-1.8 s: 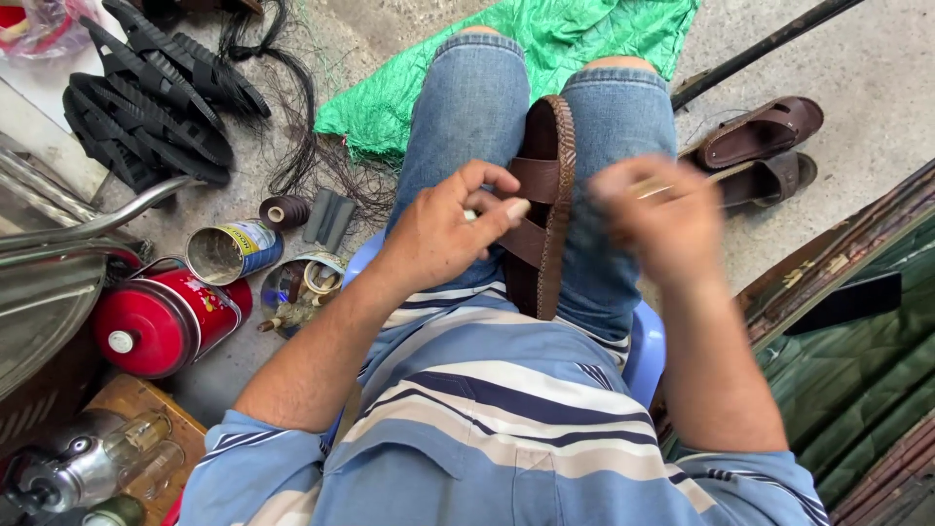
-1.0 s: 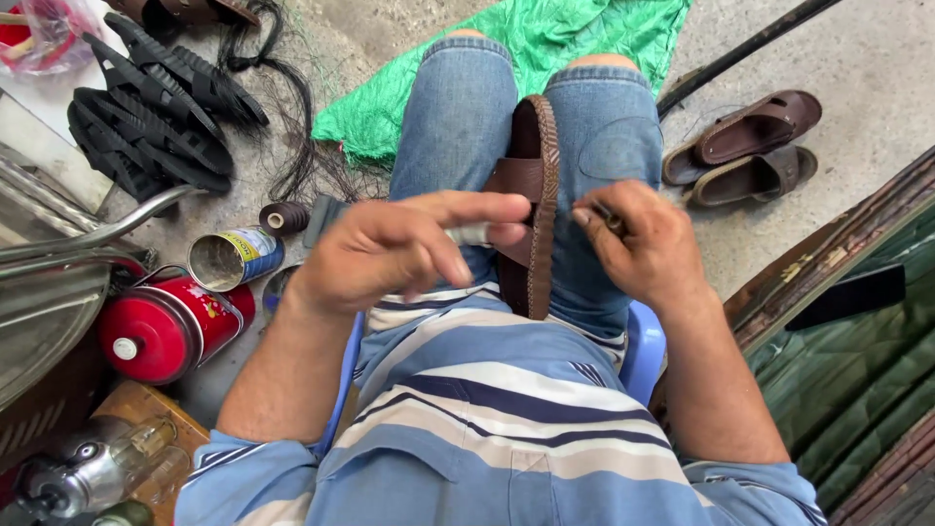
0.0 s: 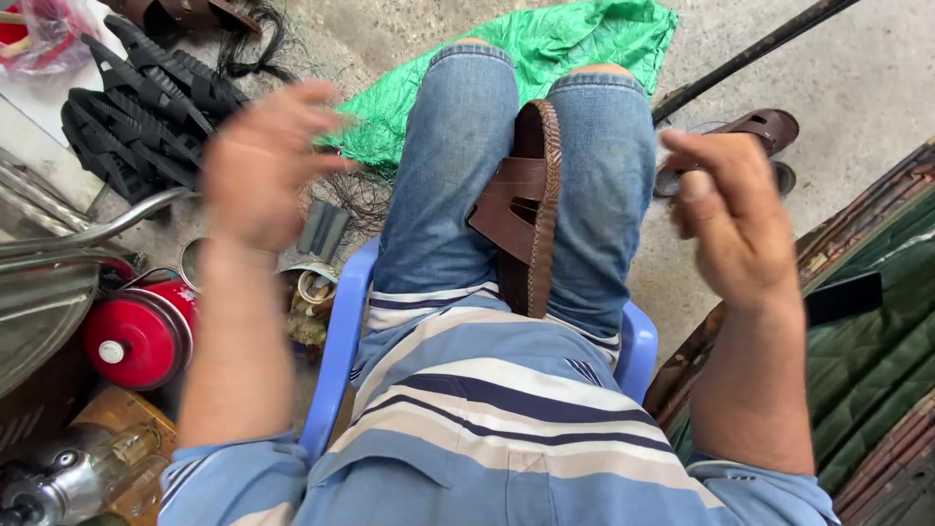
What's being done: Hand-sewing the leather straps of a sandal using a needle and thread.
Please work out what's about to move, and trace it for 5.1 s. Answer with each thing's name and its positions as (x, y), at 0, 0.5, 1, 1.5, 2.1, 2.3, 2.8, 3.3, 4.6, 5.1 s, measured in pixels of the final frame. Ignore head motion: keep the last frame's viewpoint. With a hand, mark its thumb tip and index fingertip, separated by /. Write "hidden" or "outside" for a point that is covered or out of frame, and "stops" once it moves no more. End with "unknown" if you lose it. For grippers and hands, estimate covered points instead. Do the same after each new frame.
brass-handled sewing awl: (684, 183) (576, 220) (575, 219) (567, 213) (569, 213) (570, 212) (571, 212) (607, 228) (596, 211) (605, 214)
thin dark sewing thread: (599, 175) hidden hidden hidden hidden hidden hidden (567, 208) (571, 203) (562, 201)
left hand: (334, 131)/(347, 144) (527, 233)/(520, 203) (532, 224)/(533, 219) (535, 224)/(540, 212) (531, 228)/(542, 218) (516, 213)/(519, 186) (532, 217)/(555, 188) (517, 211)/(529, 172) (498, 254)/(508, 261) (530, 217)/(522, 189)
right hand: (681, 186)/(664, 145) (585, 235)/(563, 211) (585, 233)/(558, 208) (567, 221)/(559, 207) (577, 227)/(559, 207) (578, 224)/(561, 201) (572, 229)/(558, 203) (585, 241)/(581, 199) (573, 204)/(573, 193) (567, 205)/(567, 197)

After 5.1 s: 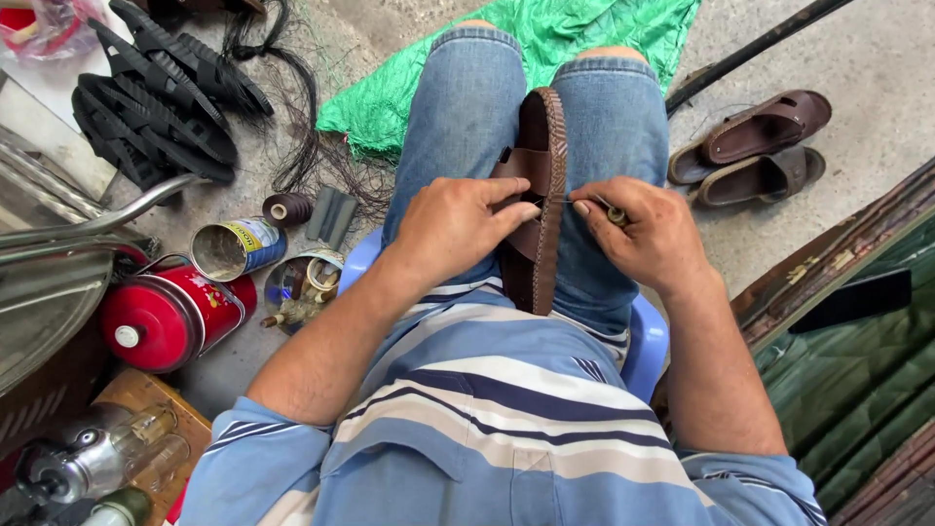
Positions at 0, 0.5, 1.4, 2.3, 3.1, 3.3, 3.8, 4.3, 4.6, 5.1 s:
brown cross-strap sandal: (536, 200) (530, 209) (530, 209) (536, 207) (534, 202) (535, 206) (540, 219) (540, 209) stops
brass-handled sewing awl: (612, 213) (654, 227) (678, 152) (584, 208) (572, 202) (573, 203) (586, 203) (592, 196) (594, 190) (587, 186)
thin dark sewing thread: (567, 199) (584, 208) hidden hidden hidden hidden hidden hidden hidden hidden
left hand: (532, 216)/(526, 186) (379, 164)/(390, 189) (317, 190)/(329, 171) (535, 227)/(539, 210) (543, 222)/(548, 207) (530, 226)/(536, 216) (544, 222)/(556, 207) (522, 218)/(515, 183) (527, 211)/(520, 180) (520, 209)/(521, 177)
right hand: (572, 203)/(572, 195) (613, 243)/(612, 212) (662, 141)/(649, 81) (600, 226)/(570, 198) (571, 200)/(571, 195) (573, 210)/(568, 193) (590, 212)/(573, 198) (589, 202)/(574, 192) (589, 203)/(581, 189) (586, 204)/(586, 192)

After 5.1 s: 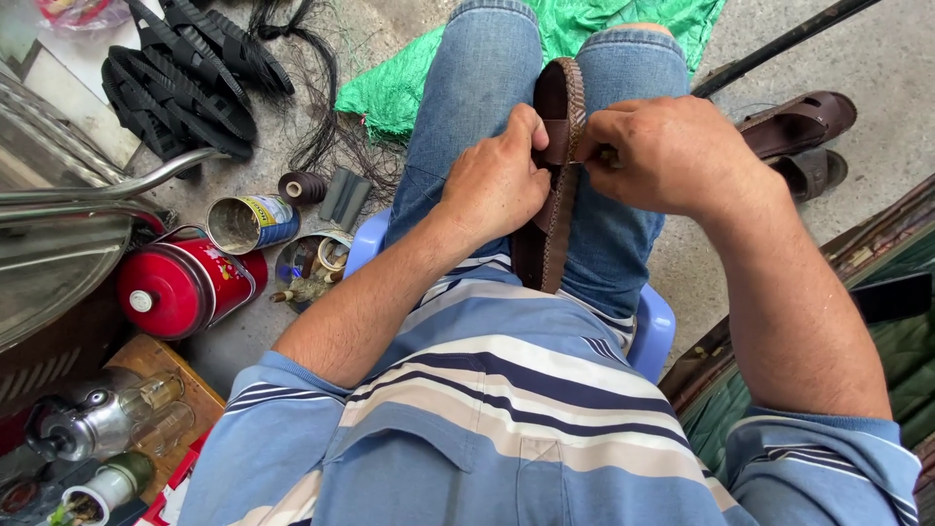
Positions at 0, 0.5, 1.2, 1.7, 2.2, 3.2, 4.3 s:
brown cross-strap sandal: (552, 175) (553, 177) (553, 172) (547, 197) (548, 194) (549, 174) (551, 169)
brass-handled sewing awl: (602, 155) (587, 174) (661, 205) (645, 185) (609, 196) (622, 186) (628, 176)
thin dark sewing thread: hidden hidden (588, 176) hidden hidden (543, 181) (532, 172)
left hand: (533, 176)/(537, 143) (546, 184)/(550, 173) (544, 175)/(544, 158) (566, 173)/(546, 151) (548, 189)/(552, 155) (519, 202)/(522, 165) (498, 194)/(492, 197)
right hand: (600, 172)/(600, 161) (593, 189)/(582, 172) (618, 223)/(626, 146) (606, 172)/(608, 168) (570, 198)/(574, 206) (585, 187)/(588, 185) (609, 172)/(610, 143)

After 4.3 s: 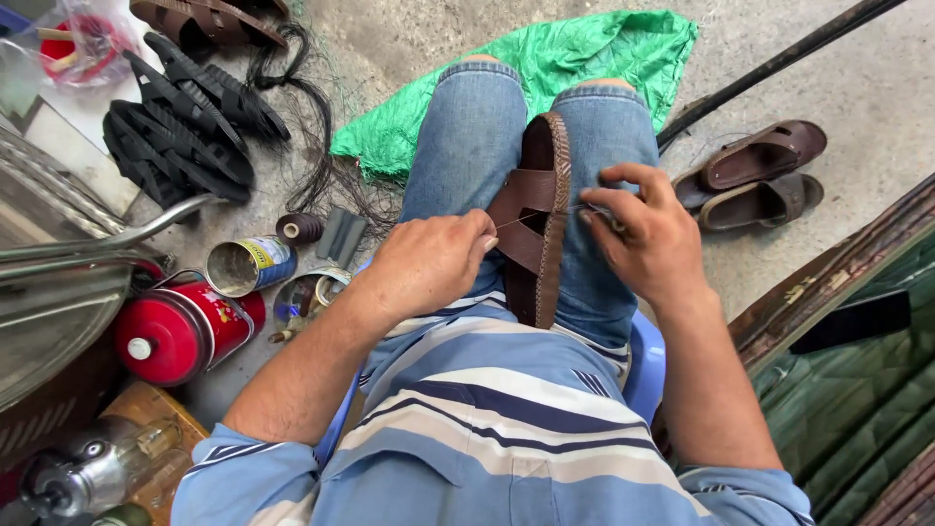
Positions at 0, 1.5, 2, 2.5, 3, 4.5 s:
brass-handled sewing awl: (609, 219) (636, 234) (542, 278) (596, 219) (587, 218) (579, 214)
thin dark sewing thread: (519, 219) (500, 229) (493, 275) hidden hidden hidden
left hand: (488, 243)/(482, 244) (393, 223)/(419, 247) (304, 366)/(319, 377) (525, 259)/(516, 232) (543, 217)/(540, 195) (526, 274)/(507, 249)
right hand: (591, 216)/(590, 190) (599, 222)/(600, 210) (520, 274)/(515, 263) (596, 237)/(582, 204) (600, 232)/(572, 209) (585, 218)/(573, 214)

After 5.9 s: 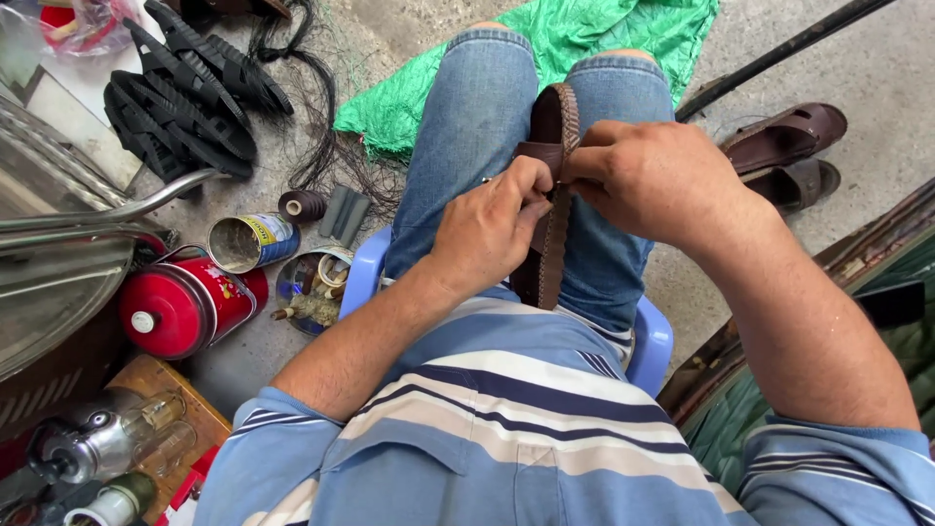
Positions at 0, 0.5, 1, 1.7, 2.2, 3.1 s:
brass-handled sewing awl: (579, 180) (602, 190) (627, 201) (623, 188) (621, 179) (640, 192)
thin dark sewing thread: hidden (586, 170) (564, 194) (543, 197) (548, 189) (584, 179)
left hand: (540, 207)/(538, 187) (555, 210)/(557, 158) (551, 188)/(556, 177) (528, 226)/(533, 211) (502, 289)/(531, 297) (499, 237)/(504, 213)
right hand: (580, 187)/(577, 176) (671, 193)/(622, 160) (584, 190)/(585, 189) (626, 207)/(627, 167) (582, 176)/(581, 166) (598, 187)/(604, 168)

